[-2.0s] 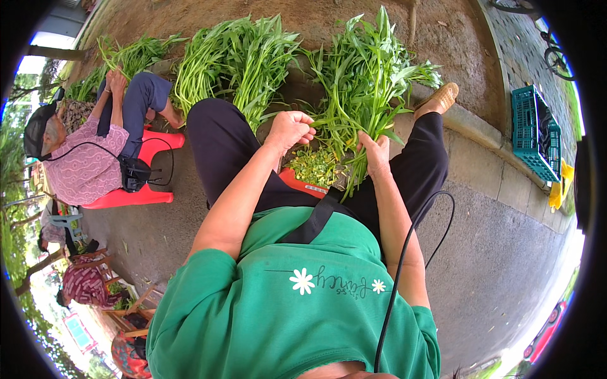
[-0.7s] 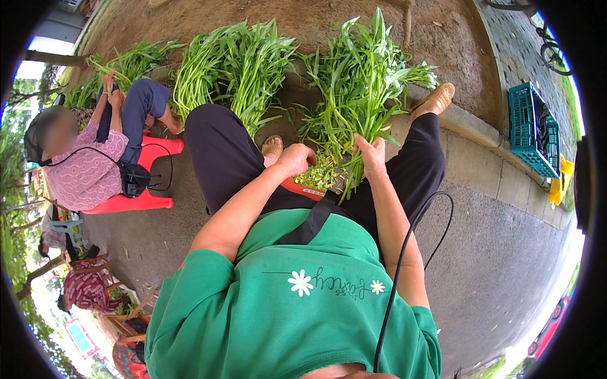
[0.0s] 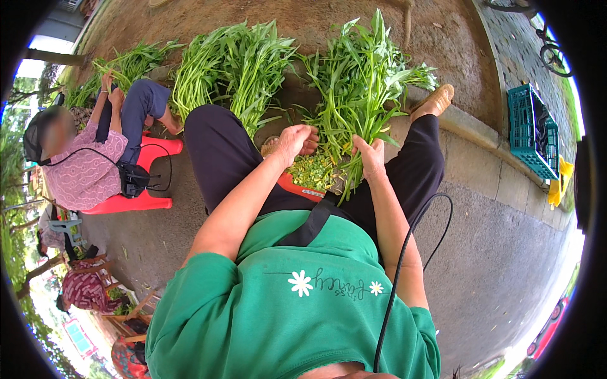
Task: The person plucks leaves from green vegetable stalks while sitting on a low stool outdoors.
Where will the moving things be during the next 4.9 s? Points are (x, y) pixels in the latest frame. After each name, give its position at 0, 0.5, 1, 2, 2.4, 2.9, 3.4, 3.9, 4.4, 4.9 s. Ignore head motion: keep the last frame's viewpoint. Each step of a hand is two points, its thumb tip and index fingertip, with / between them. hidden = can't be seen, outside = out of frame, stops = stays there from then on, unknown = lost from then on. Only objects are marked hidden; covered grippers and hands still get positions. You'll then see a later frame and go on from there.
bunch of water spinach stalks: (369, 117) (367, 117) (366, 114) (374, 97) (371, 99) (376, 103) (384, 111) (386, 113) (392, 111) (395, 115)
loose pile of water spinach: (345, 83) (345, 83) (345, 83) (345, 83) (345, 83) (345, 83) (361, 75) (370, 78) (371, 95) (386, 90)
left hand: (311, 126)/(316, 132) (320, 112)/(325, 113) (312, 124)/(315, 123) (275, 80)/(279, 77) (265, 60)/(263, 54) (317, 89)/(308, 98) (350, 78)/(331, 82) (360, 92)/(335, 79) (319, 113)/(326, 110) (359, 109)/(356, 109)
right hand: (353, 139)/(356, 137) (353, 138)/(356, 137) (355, 136)/(355, 147) (357, 119)/(354, 122) (357, 121)/(354, 125) (361, 123)/(356, 127) (368, 129)/(363, 131) (369, 131)/(365, 135) stops

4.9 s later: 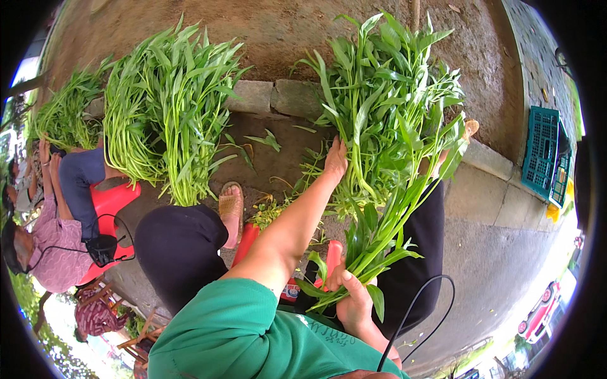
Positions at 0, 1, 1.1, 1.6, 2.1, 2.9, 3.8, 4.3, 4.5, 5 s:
bunch of water spinach stalks: (389, 227) (391, 240) (390, 240) (372, 250) (375, 251) (378, 253) (347, 240) (356, 237) (348, 221) (347, 192)
loose pile of water spinach: (379, 109) (386, 159) stops
left hand: (340, 140)/(336, 134) (289, 262)/(292, 242) (286, 268)/(289, 249) (245, 314)/(252, 300) (312, 281)/(319, 268) (238, 252)/(246, 242) (259, 227)/(272, 211) (295, 256)/(298, 254) (311, 278)/(312, 272) (362, 281)/(387, 263)
right hand: (345, 275)/(340, 263) (348, 266)/(349, 256) (348, 265)/(349, 256) (349, 269)/(346, 260) (343, 274)/(344, 261) (345, 274)/(349, 263) (316, 271)/(318, 256) (320, 268)/(321, 253) (315, 259)/(321, 252) (311, 248)/(323, 232)

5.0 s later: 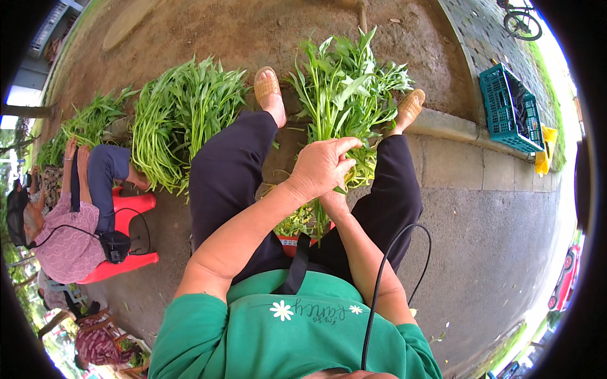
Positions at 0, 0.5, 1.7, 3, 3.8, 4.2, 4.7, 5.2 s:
bunch of water spinach stalks: (326, 123) (333, 141) (348, 143) (348, 140) (345, 142) (343, 134) (338, 136) (339, 139)
left hand: (348, 162)/(358, 141) (295, 175)/(305, 170) (296, 196)/(304, 194) (282, 182)/(288, 174) (298, 176)/(301, 167) (324, 163)/(336, 127) (303, 166)/(312, 164) (295, 177)/(301, 170)
right hand: (310, 171)/(317, 159) (318, 168)/(322, 166) (338, 162)/(333, 165) (339, 161)/(336, 160) (330, 165)/(328, 164) (321, 168)/(324, 168) stops

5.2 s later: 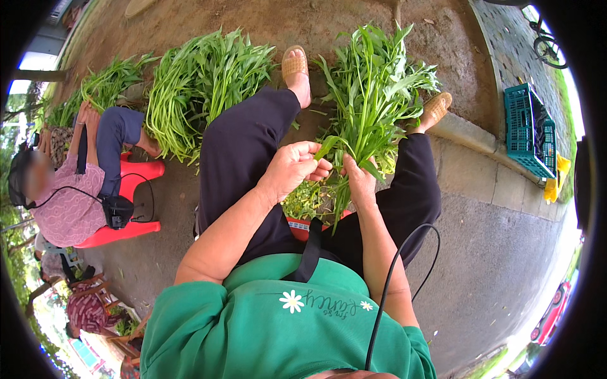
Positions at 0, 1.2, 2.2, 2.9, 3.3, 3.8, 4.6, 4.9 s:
bunch of water spinach stalks: (366, 127) (371, 129) (368, 127) (355, 119) (360, 123) (364, 127) (359, 128) (358, 128)
left hand: (318, 159)/(325, 153) (296, 145)/(307, 130) (314, 160)/(313, 156) (350, 134)/(355, 126) (327, 148)/(332, 144) (303, 141)/(308, 114) (296, 124)/(304, 99) (291, 119)/(299, 93)

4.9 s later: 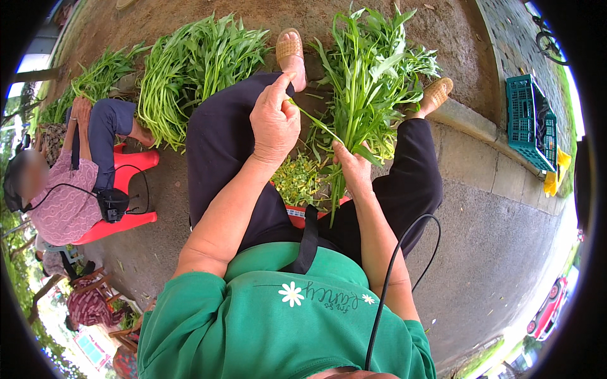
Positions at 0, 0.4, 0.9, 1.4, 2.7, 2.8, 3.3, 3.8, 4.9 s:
left hand: (284, 102)/(292, 75) (279, 95)/(286, 76) (305, 144)/(311, 139) (308, 150)/(314, 136) (301, 105)/(305, 104) (303, 109)/(307, 108) (306, 96)/(306, 95) (306, 88)/(309, 86) (298, 141)/(306, 139)

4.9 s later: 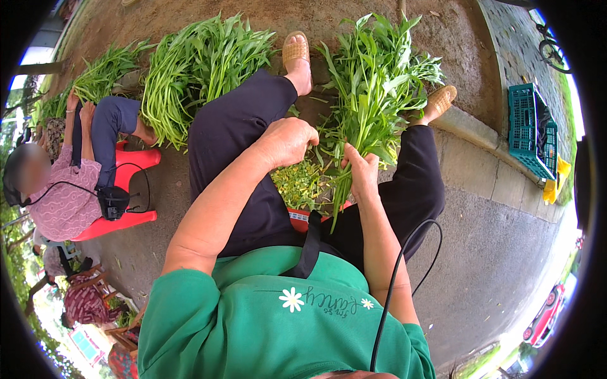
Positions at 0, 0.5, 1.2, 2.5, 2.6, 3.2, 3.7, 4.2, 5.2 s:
left hand: (304, 145)/(312, 143) (324, 128)/(325, 119) (356, 104)/(359, 97) (329, 88)/(331, 85) (329, 88)/(330, 86) (325, 99)/(331, 96) (310, 133)/(318, 134) (312, 138)/(318, 134) (349, 105)/(349, 102)

